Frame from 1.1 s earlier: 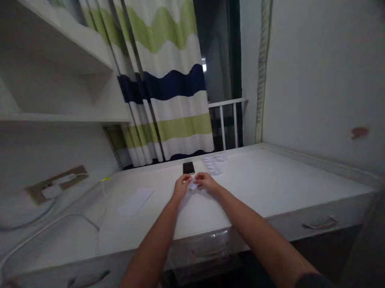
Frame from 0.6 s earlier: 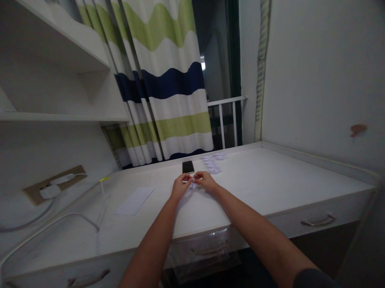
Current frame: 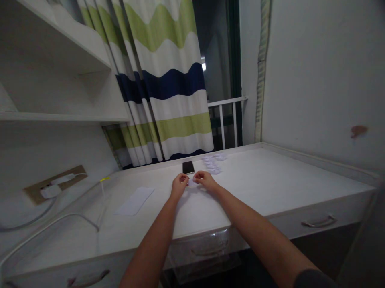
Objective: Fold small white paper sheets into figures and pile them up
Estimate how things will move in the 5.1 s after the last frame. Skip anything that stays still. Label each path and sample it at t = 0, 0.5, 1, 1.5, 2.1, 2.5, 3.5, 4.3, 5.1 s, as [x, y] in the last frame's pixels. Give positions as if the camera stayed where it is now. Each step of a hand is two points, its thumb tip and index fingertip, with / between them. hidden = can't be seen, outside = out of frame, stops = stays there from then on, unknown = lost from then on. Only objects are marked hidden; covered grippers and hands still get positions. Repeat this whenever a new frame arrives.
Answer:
folded white paper boat: [192, 182] [192, 178] [190, 176] stops
left hand: [189, 178]/[188, 179] [191, 177]/[186, 177] [184, 174]/[181, 174] [183, 172]/[180, 173] [192, 177]/[189, 172] [191, 177]/[189, 172] [194, 180]/[193, 175] [193, 179]/[193, 176] [190, 176]/[189, 172]
right hand: [193, 180]/[195, 180] [193, 177]/[196, 176] [196, 173]/[198, 173] [196, 172]/[200, 173] [196, 173]/[200, 173] [195, 175]/[198, 173] [192, 179]/[192, 177] [192, 181]/[194, 180] [193, 178]/[195, 172]

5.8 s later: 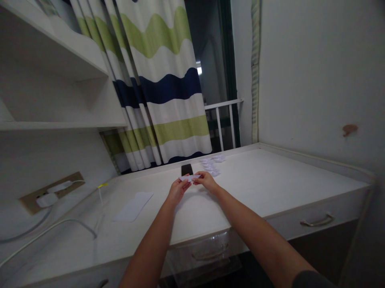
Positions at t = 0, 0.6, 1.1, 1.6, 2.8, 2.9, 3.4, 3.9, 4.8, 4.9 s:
left hand: [188, 180]/[188, 176] [187, 178]/[188, 177] [184, 176]/[188, 177] [181, 175]/[186, 176] [189, 179]/[189, 181] stops

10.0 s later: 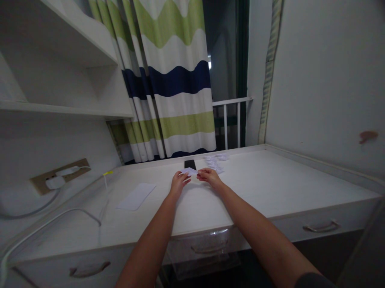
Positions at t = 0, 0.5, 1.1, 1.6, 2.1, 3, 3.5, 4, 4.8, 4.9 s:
folded white paper boat: [189, 172] [192, 174] [191, 172] [192, 172] [201, 162] [226, 159] [225, 160] stops
left hand: [188, 173]/[186, 172] [195, 177]/[190, 173] [190, 173]/[188, 173] [186, 170]/[190, 173] [185, 170]/[190, 174] [194, 173]/[196, 176] [194, 173]/[196, 176] [194, 174]/[196, 176] [161, 182]/[159, 181] [157, 185]/[151, 184]
right hand: [197, 173]/[199, 172] [200, 179]/[198, 176] [198, 171]/[200, 171] [201, 168]/[200, 168] [209, 160]/[210, 161] [232, 156]/[232, 156] [231, 158]/[231, 158] [232, 156]/[231, 158] [194, 171]/[195, 173] [192, 173]/[193, 175]

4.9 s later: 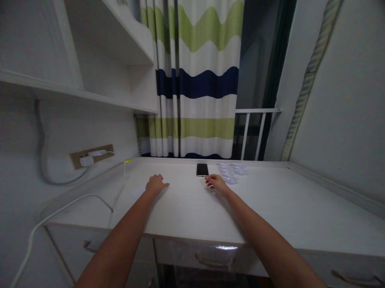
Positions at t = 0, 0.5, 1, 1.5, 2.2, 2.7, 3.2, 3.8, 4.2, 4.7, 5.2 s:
white paper sheet: [143, 190] [143, 190] [148, 188] [152, 186] [153, 184] [151, 187] [149, 187] [149, 186] [147, 183] [153, 184] [150, 167]
left hand: [169, 182]/[164, 179] [163, 185]/[161, 184] [160, 182]/[160, 184] [158, 181]/[157, 183] [156, 181]/[155, 181] [160, 182]/[160, 184] [162, 186]/[160, 183] [155, 181]/[154, 182] [150, 174]/[150, 175] [153, 179]/[153, 181] [147, 166]/[147, 165]
right hand: [207, 178]/[207, 180] [205, 184]/[206, 186] stops

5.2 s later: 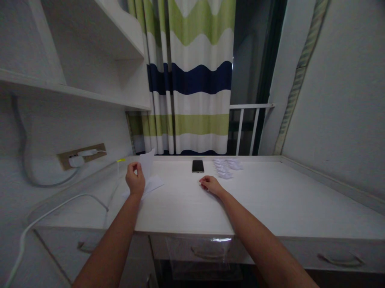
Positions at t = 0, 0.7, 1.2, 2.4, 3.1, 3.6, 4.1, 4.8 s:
white paper sheet: [143, 166] [197, 171] [200, 173] [200, 176] [200, 177] [201, 173] [202, 177] [202, 177]
left hand: [139, 165]/[139, 163] [186, 163]/[187, 164] [194, 175]/[192, 176] [193, 172]/[192, 170] [196, 174]/[195, 168] [199, 176]/[198, 177] stops
right hand: [201, 182]/[200, 183] [205, 174]/[207, 174] [207, 176]/[209, 176] [208, 175]/[207, 172] [206, 176]/[206, 174] stops

